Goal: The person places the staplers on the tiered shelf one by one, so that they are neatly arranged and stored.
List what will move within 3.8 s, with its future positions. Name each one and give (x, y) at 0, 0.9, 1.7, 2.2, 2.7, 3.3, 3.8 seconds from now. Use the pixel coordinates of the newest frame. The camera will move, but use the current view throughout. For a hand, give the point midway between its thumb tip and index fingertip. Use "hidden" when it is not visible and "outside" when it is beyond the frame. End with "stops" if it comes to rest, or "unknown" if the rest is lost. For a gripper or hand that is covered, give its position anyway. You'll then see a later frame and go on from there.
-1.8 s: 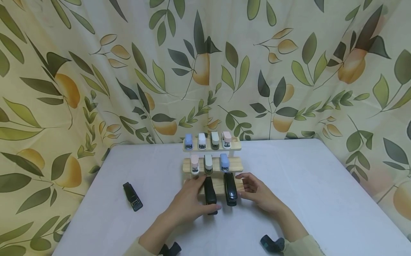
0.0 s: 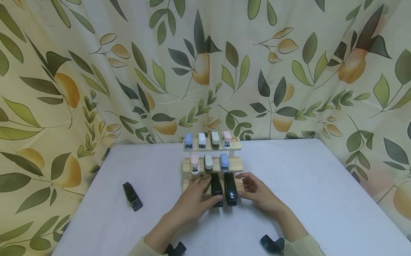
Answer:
left hand: (224, 184) (223, 184) (208, 191) (191, 191) (175, 187) (157, 183) (144, 189)

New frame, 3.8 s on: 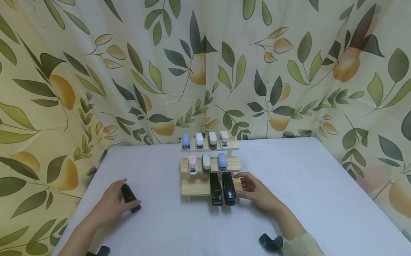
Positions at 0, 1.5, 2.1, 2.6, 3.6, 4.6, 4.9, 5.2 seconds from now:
black stapler: (130, 198) (127, 196) (130, 195) (138, 194) (153, 192) (167, 192) (173, 194) (179, 196)
left hand: (141, 190) (134, 191) (139, 190) (148, 189) (163, 186) (178, 187) (184, 189) (190, 191)

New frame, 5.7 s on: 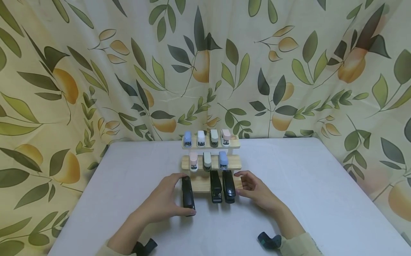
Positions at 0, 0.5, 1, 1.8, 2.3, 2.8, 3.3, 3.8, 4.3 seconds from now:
black stapler: (188, 196) (195, 196) (197, 194) (198, 191) (199, 188) stops
left hand: (199, 192) (206, 192) (208, 189) (211, 186) (213, 184) (212, 182) (212, 182) (208, 183) (197, 183)

